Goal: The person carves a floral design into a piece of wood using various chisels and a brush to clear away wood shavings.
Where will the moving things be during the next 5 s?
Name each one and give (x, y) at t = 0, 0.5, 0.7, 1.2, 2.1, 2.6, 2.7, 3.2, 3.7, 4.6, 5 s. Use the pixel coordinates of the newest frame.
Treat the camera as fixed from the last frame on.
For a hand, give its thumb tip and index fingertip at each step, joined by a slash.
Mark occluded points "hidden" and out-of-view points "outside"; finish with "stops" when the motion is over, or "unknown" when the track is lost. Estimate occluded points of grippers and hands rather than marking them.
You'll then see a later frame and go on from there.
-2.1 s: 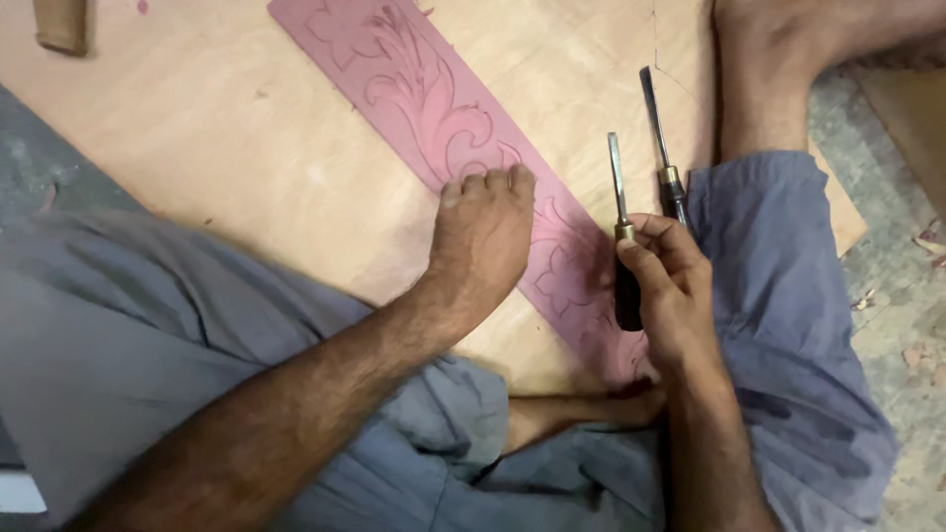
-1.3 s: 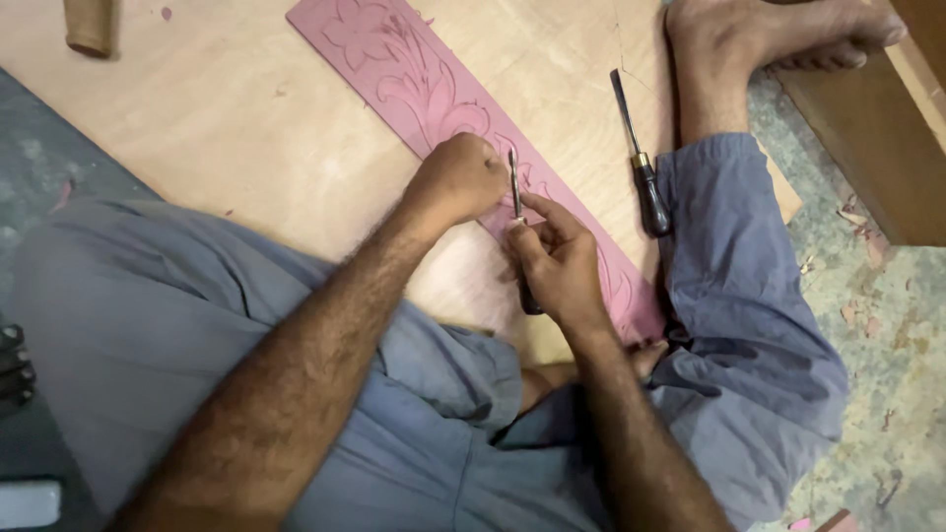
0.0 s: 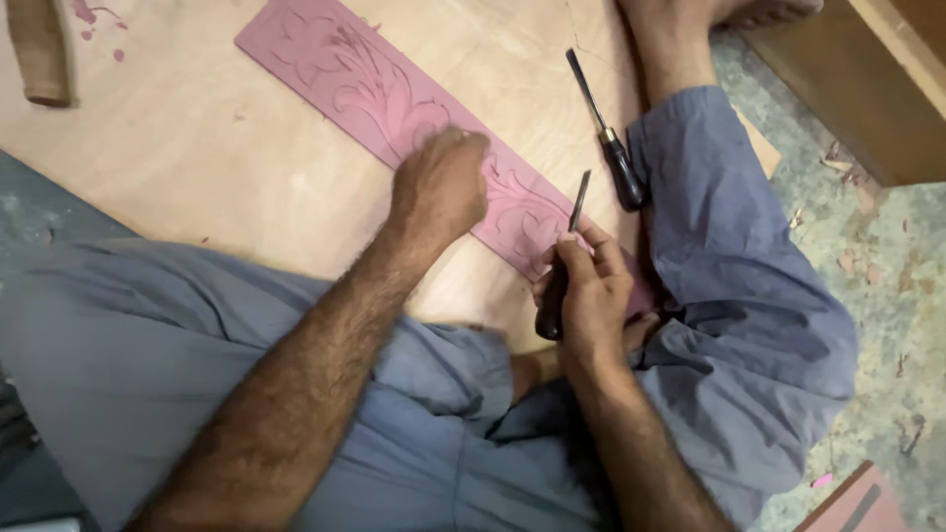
short chisel with black handle and brass ferrule: (568, 248) (577, 221) (582, 196) (584, 147) (566, 161) stops
long gouge with dark handle and brass ferrule: (608, 136) (608, 136) (608, 136) (608, 136) (628, 125) (553, 222) (553, 234) (561, 238) (552, 220) (546, 212) (546, 211)
left hand: (473, 175)/(480, 144) (519, 248)/(533, 233) (506, 277)/(515, 250) (548, 358)/(522, 354) (559, 314)/(544, 323) (511, 180)/(517, 203) (511, 180)/(517, 205) (507, 186)/(523, 201) (496, 174)/(518, 196) stops
right hand: (567, 241)/(567, 219) (579, 214)/(579, 195) (576, 194)/(582, 175) (579, 148)/(584, 125) (625, 132)/(625, 108) (556, 233)/(546, 202) (555, 249)/(544, 210) (568, 259)/(570, 226) (551, 226)/(552, 202) (541, 217)/(540, 188) (538, 215)/(534, 185)

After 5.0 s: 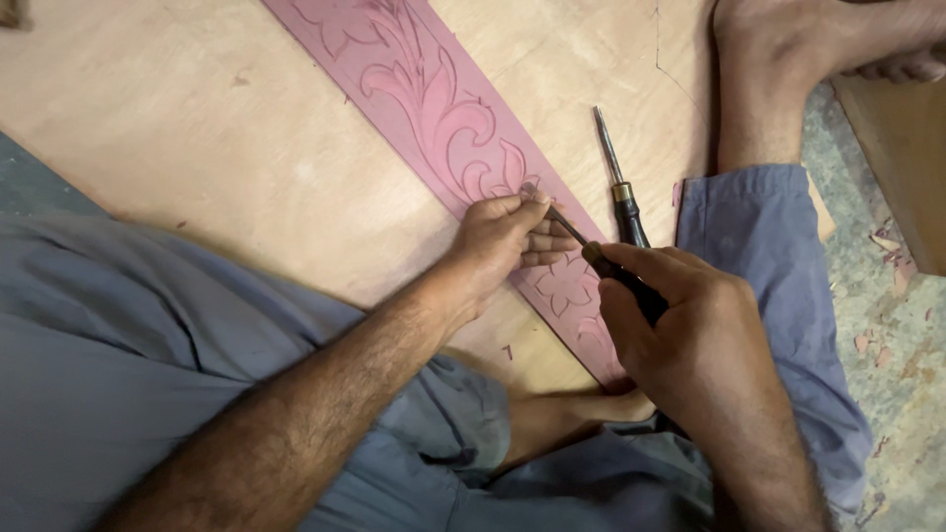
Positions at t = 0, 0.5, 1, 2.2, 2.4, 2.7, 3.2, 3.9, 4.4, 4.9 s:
long gouge with dark handle and brass ferrule: (593, 253) (587, 251) (581, 240) (584, 240) (584, 240) (585, 239) (584, 227) (643, 266) (546, 287) (548, 269)
left hand: (542, 193)/(562, 224) (540, 191)/(562, 220) (536, 184)/(560, 215) (541, 187)/(562, 208) (542, 185)/(564, 207) (540, 185)/(564, 209) (537, 183)/(558, 205) (528, 227)/(526, 174) (544, 197)/(543, 227) (541, 180)/(546, 214)
right hand: (607, 291)/(606, 249) (600, 280)/(601, 247) (591, 266)/(588, 235) (593, 262)/(595, 236) (592, 261)/(593, 234) (595, 261)/(600, 238) (597, 241)/(606, 221) (639, 300)/(657, 244) (544, 272)/(537, 239) (552, 245)/(541, 210)

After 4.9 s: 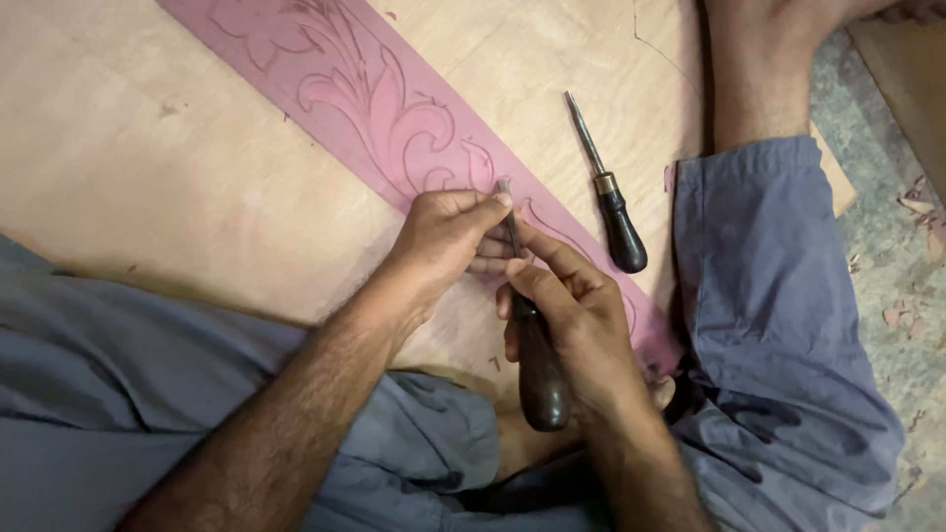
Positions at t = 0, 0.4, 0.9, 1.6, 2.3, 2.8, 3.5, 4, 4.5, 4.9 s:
long gouge with dark handle and brass ferrule: (522, 288) (524, 278) (536, 269) (606, 273) (597, 260) (588, 260) (606, 248) (571, 287) (584, 238) (576, 211)
left hand: (508, 193)/(519, 226) (503, 196)/(520, 229) (503, 191)/(519, 223) (480, 229)/(485, 188) (457, 159)/(437, 146) (424, 116)/(393, 110) (460, 202)/(463, 193) (517, 215)/(530, 234) (515, 202)/(533, 225) (514, 195)/(533, 215)
right hand: (517, 266)/(509, 225) (521, 256)/(504, 229) (534, 241)/(511, 229) (607, 250)/(592, 214) (595, 249)/(569, 239) (587, 241)/(566, 278) (606, 232)/(583, 254) (560, 309)/(558, 265) (562, 269)/(540, 215) (578, 245)/(557, 209)

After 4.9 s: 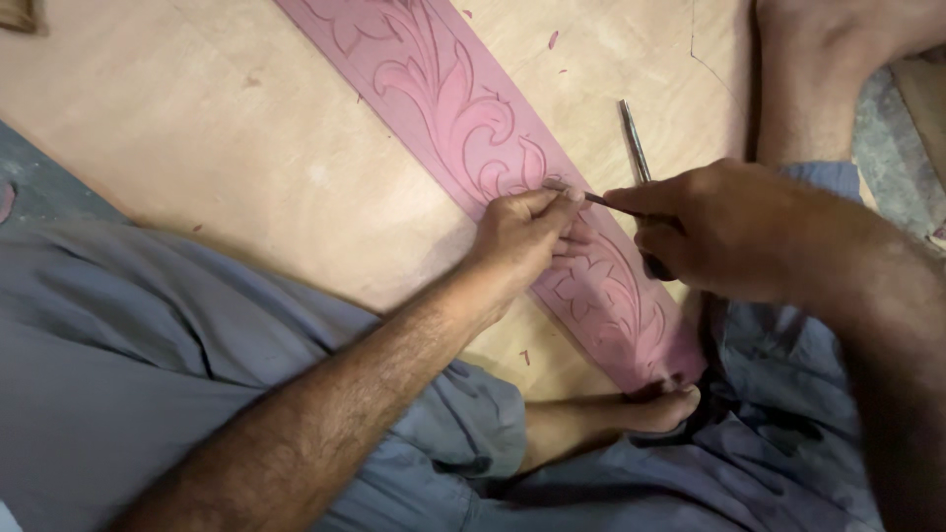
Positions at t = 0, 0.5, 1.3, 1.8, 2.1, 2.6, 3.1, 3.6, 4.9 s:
short chisel with black handle and brass ferrule: (645, 177) (645, 177) (645, 177) (645, 177) (645, 177) (645, 177) (645, 177) (645, 177) (513, 290)
long gouge with dark handle and brass ferrule: (639, 213) (631, 195) (681, 249) (734, 149) (714, 161) (690, 176) (700, 186) (703, 179) (699, 202)
left hand: (577, 192)/(589, 214) (564, 188)/(579, 212) (532, 228)/(539, 200) (558, 435)/(578, 392) outside/(555, 477) outside (508, 267)/(510, 217) (557, 114)/(553, 103) (446, 196)/(459, 228)
right hand: (644, 244)/(621, 209) (635, 224)/(595, 189) (680, 282)/(696, 251) (742, 189)/(762, 166) (729, 193)/(743, 170) (697, 217)/(701, 204) (664, 215)/(679, 186) (669, 211)/(684, 178) (528, 332)/(516, 303)

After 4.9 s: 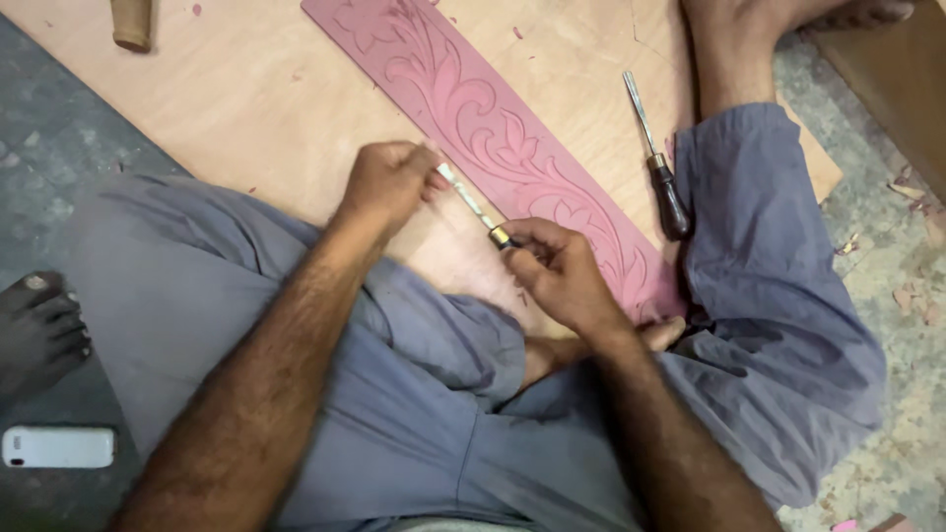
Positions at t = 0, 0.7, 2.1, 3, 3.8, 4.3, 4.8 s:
short chisel with black handle and brass ferrule: (500, 236) (552, 208) (541, 216) (534, 211) (535, 212) (527, 207) (519, 202)
left hand: (437, 149)/(450, 178) (527, 342)/(513, 339) (507, 183)/(512, 204) (498, 178)/(505, 197) (501, 180)/(506, 197) (497, 176)/(505, 195) (491, 167)/(499, 187)
right hand: (509, 257)/(499, 236) (550, 213)/(538, 206) (535, 220)/(536, 198) (528, 217)/(530, 192) (532, 219)/(530, 194) (526, 215)/(526, 190) (516, 209)/(519, 185)

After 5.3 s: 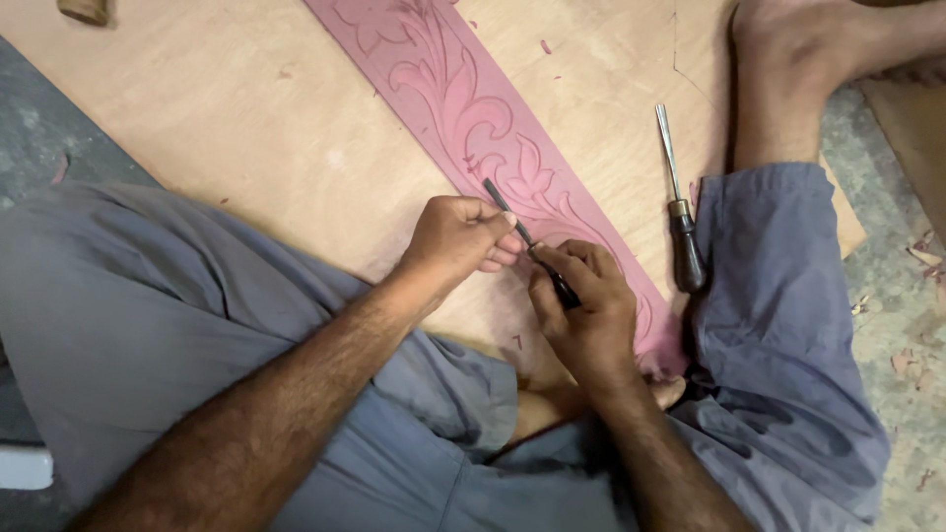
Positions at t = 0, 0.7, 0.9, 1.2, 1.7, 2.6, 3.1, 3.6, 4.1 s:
short chisel with black handle and brass ferrule: (534, 250) (533, 249) (528, 248) (528, 246) (539, 231) (536, 165) (533, 225) (538, 212) (591, 262)
left hand: (510, 216)/(515, 236) (509, 215)/(515, 228) (508, 212)/(513, 224) (505, 208)/(512, 220) (510, 198)/(519, 212) (496, 172)/(532, 200) (520, 197)/(529, 229) (519, 193)/(533, 219) (481, 224)/(470, 165)
right hand: (539, 274)/(542, 249) (536, 273)/(540, 248) (533, 269)/(537, 244) (528, 262)/(536, 242) (540, 244)/(545, 221) (540, 198)/(543, 172) (548, 233)/(537, 217) (552, 224)/(540, 210) (604, 271)/(592, 256)

